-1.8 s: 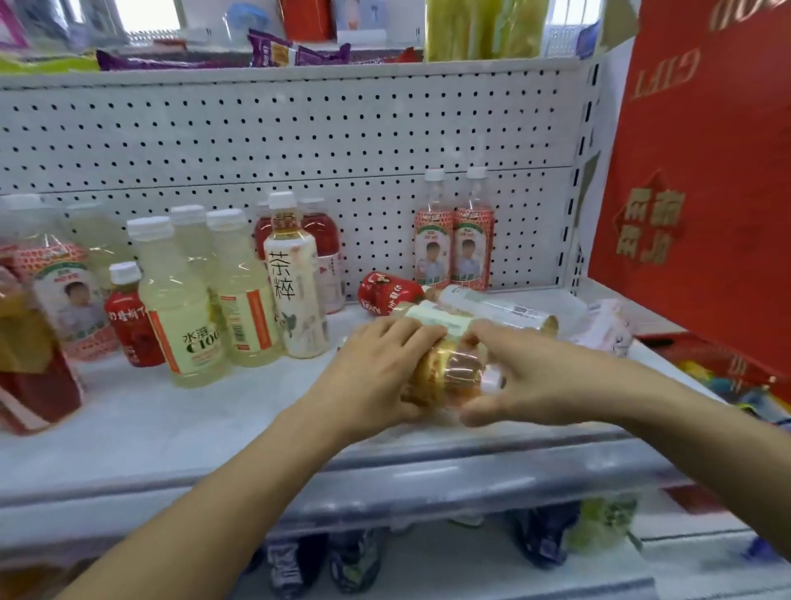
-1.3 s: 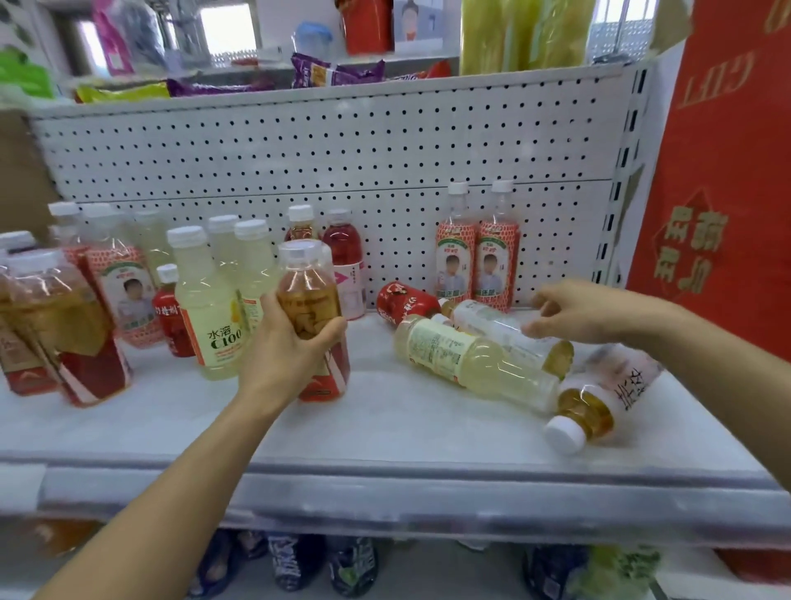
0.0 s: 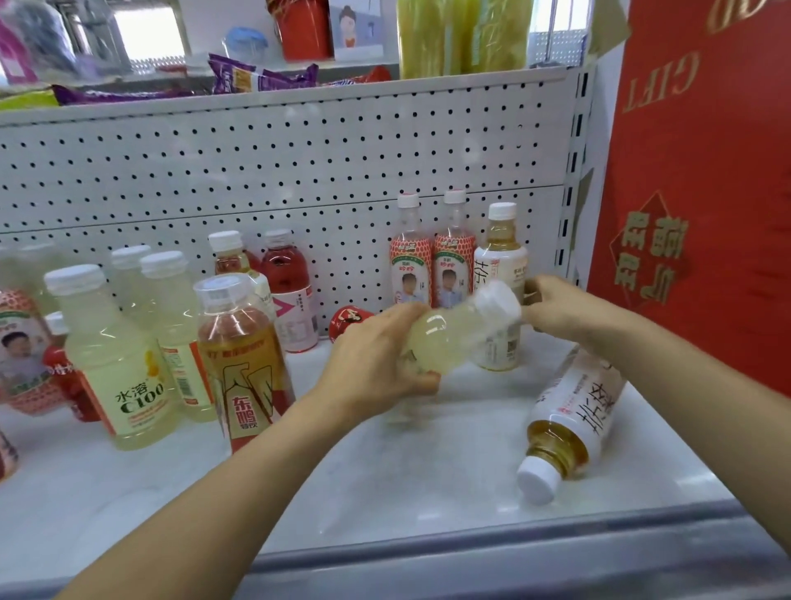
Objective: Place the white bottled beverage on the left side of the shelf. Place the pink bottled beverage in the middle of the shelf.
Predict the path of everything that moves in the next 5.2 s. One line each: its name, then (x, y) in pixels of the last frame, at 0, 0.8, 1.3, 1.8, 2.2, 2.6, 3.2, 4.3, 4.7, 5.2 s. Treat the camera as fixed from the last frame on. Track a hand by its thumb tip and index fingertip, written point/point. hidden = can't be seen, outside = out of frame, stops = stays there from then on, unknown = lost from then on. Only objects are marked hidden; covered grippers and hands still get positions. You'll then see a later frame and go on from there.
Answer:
pale yellow C100 drink bottle: (447, 336) (446, 318) (446, 318) (446, 318) (446, 318) (446, 318) (446, 318) hidden hidden hidden
white tea bottle with green leaf label: (501, 285) (514, 275) (514, 275) (514, 275) (514, 275) (519, 335) (583, 592) hidden hidden outside
white tea bottle with pale pink label: (572, 418) (573, 423) (523, 355) (448, 345) (436, 347) (437, 344) (386, 397) outside outside outside
small red juice bottle: (350, 323) (350, 323) (339, 327) (369, 346) (345, 357) (345, 357) (345, 357) hidden hidden hidden
left hand: (440, 373)/(431, 312) (397, 348)/(423, 296) (409, 342)/(405, 315) (369, 291)/(350, 271) (478, 354)/(415, 303) (476, 376)/(424, 326) (438, 397)/(365, 336) outside outside outside
right hand: (500, 321)/(496, 300) (550, 460)/(504, 400) (500, 400)/(486, 321) (417, 337)/(443, 301) (483, 284)/(531, 252) (476, 322)/(497, 292) (465, 383)/(487, 326) outside outside outside

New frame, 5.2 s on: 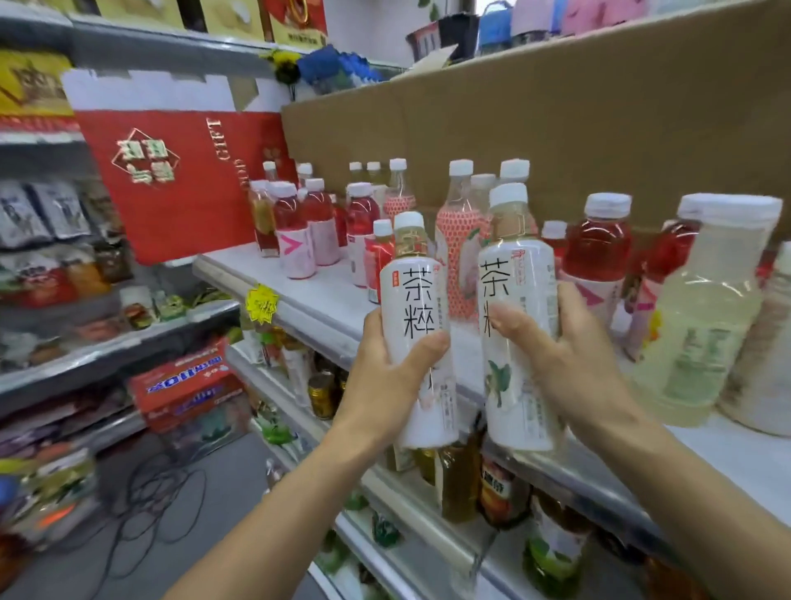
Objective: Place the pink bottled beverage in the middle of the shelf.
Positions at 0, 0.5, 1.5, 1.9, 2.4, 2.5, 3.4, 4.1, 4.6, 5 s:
white tea bottle with green leaf label: (518, 322) (389, 251) (364, 254) (333, 243) (336, 232) stops
white tea bottle with pale pink label: (418, 332) (324, 248) (333, 204) stops
pink vitamin water bottle: (292, 231) (292, 231) (292, 231) (291, 230) (292, 231) (292, 230) (268, 231) (291, 238) (284, 238) (296, 273)
pink vitamin water bottle: (320, 223) (320, 223) (320, 223) (320, 223) (320, 223) (320, 223) (308, 227) (308, 235) (279, 221) (306, 265)
left hand: (443, 329)/(414, 307) (336, 249)/(329, 237) (317, 267)/(313, 230) (295, 246)/(281, 213) (292, 252)/(288, 214) (291, 253)/(289, 214) (305, 191)/(317, 188) (298, 242)/(310, 222) (268, 223)/(285, 210) (295, 267)/(316, 246)
right hand: (498, 305)/(512, 283) (361, 238)/(394, 229) (319, 268)/(346, 249) (290, 252)/(316, 237) (291, 229)/(322, 209) (266, 222)/(302, 202) (263, 219)/(287, 209) (280, 252)/(304, 230) (279, 249)/(300, 233) (293, 283)/(322, 265)

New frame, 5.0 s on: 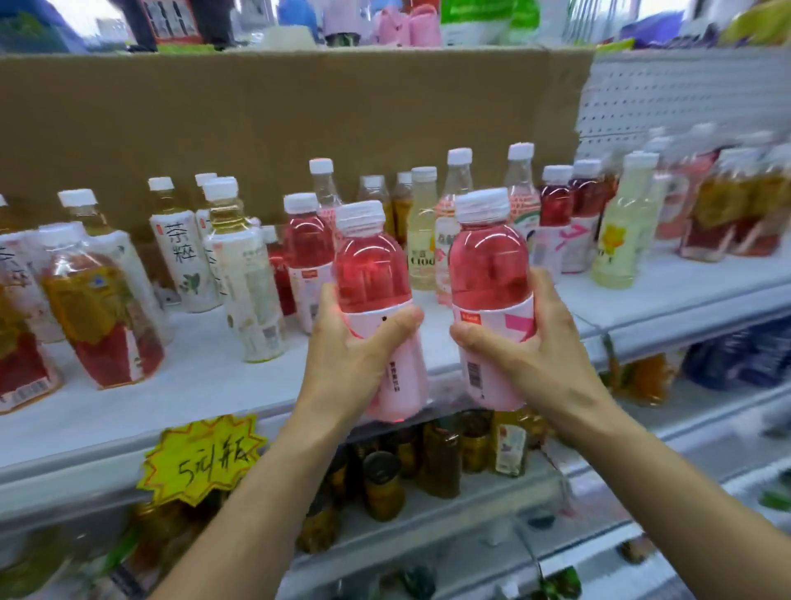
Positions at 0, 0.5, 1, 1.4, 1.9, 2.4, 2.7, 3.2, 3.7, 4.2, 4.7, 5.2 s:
pink vitamin water bottle: (492, 301) outside outside outside outside outside outside outside stops
pink vitamin water bottle: (379, 313) (659, 347) outside outside outside outside outside outside outside outside outside outside
left hand: (424, 310)/(381, 279) (722, 342)/(650, 312) outside/(785, 263) outside outside outside outside outside outside outside/(790, 130) outside outside
right hand: (449, 327)/(486, 282) (782, 343)/outside outside outside outside outside outside outside outside outside outside outside

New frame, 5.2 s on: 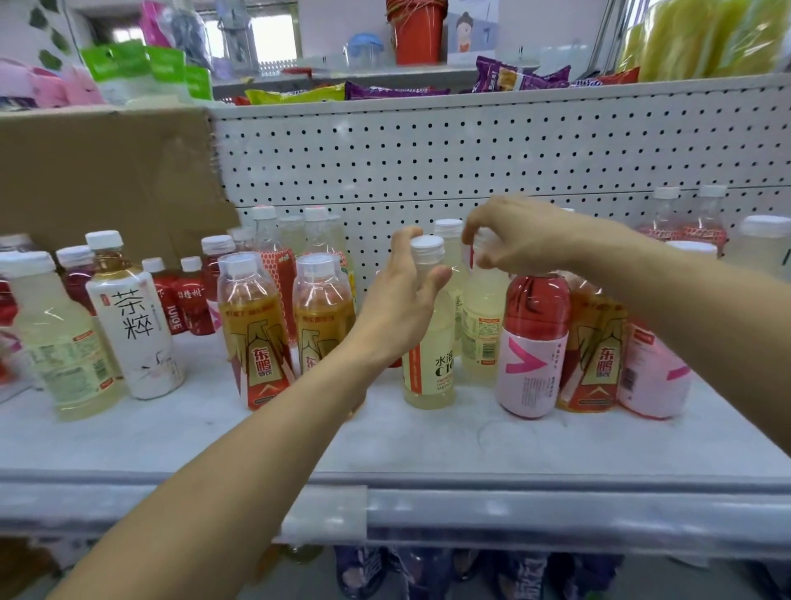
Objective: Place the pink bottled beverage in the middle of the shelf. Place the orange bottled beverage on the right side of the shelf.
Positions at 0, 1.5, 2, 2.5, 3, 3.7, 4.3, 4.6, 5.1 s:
pale yellow C100 drink bottle: (428, 324) (210, 319) (202, 275) stops
pale yellow C100 drink bottle: (484, 315) (230, 365) (195, 356) (201, 335) stops
amber energy drink bottle with gold and red label: (255, 332) (255, 332) (255, 332) (255, 332) (271, 345) (277, 346) (13, 424) outside outside
amber energy drink bottle with gold and red label: (324, 322) (324, 322) (324, 322) (324, 322) (350, 345) (371, 352) (115, 416) outside outside
left hand: (448, 263)/(423, 228) (196, 273)/(180, 230) (199, 386)/(174, 298) (205, 331)/(147, 262) (270, 262)/(283, 251) (311, 352)/(248, 295) (34, 427)/outside outside outside
right hand: (478, 258)/(464, 238) (182, 287)/(197, 256) (144, 255)/(167, 228) (290, 308)/(358, 262) (314, 330)/(356, 285) (329, 368)/(370, 310) (22, 446)/(92, 358) outside outside

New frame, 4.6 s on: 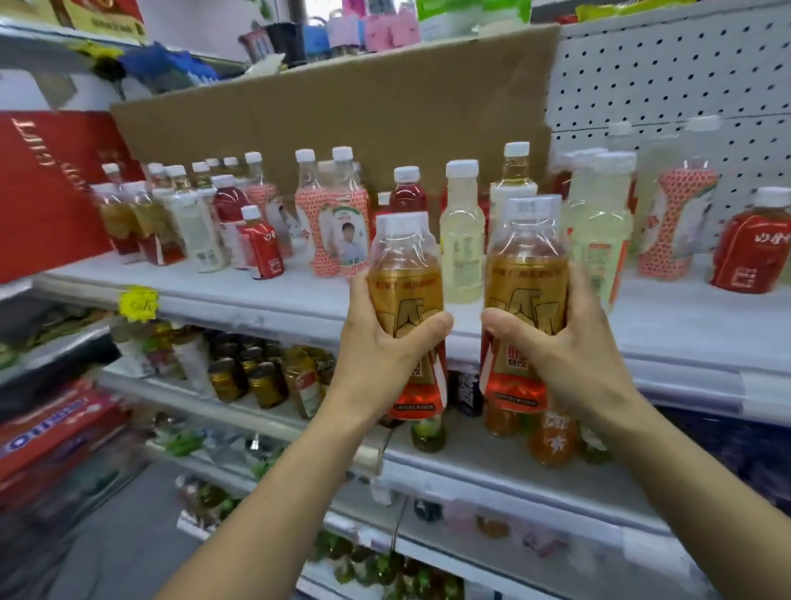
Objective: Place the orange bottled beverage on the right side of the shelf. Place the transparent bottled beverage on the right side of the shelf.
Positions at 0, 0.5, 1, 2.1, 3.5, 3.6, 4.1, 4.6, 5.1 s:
amber energy drink bottle with gold and red label: (408, 317) (232, 315) (187, 265) (248, 246) (309, 225) stops
amber energy drink bottle with gold and red label: (525, 306) (283, 283) (216, 237) (285, 228) (285, 175) (285, 175) (285, 175) (285, 175) hidden
clear lychee soda bottle with red patterned label: (315, 216) (315, 216) (315, 216) (315, 216) (315, 216) (315, 216) (323, 229) (325, 226) (336, 255)
clear lychee soda bottle with red patterned label: (349, 215) (349, 215) (349, 215) (349, 215) (349, 215) (354, 217) (340, 229) (328, 230) (343, 254)
left hand: (452, 314)/(406, 263) (246, 302)/(208, 273) (188, 245)/(165, 228) (212, 246)/(213, 211) (299, 191)/(278, 137) (309, 165)/(304, 138) (302, 171)/(311, 188) (295, 230)/(312, 210) (297, 254)/(316, 236)
right hand: (485, 314)/(529, 257) (268, 290)/(295, 255) (200, 239)/(227, 217) (275, 243)/(294, 226) (326, 215)/(368, 179) (327, 219)/(372, 182) (309, 233)/(346, 209) (302, 242)/(332, 213) (314, 259)/(356, 223)

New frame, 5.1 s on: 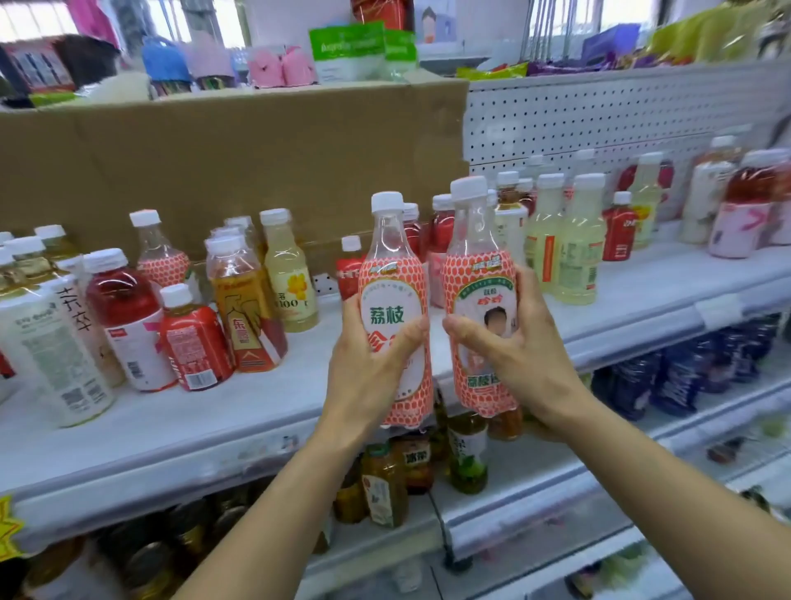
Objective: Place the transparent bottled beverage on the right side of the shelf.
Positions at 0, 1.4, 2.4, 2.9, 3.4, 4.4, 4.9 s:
clear lychee soda bottle with red patterned label: (394, 313) (780, 247) outside outside outside outside outside
clear lychee soda bottle with red patterned label: (481, 301) outside outside outside outside outside hidden
left hand: (429, 318)/(389, 294) outside outside outside outside outside outside
right hand: (447, 317)/(484, 262) outside outside outside outside outside outside

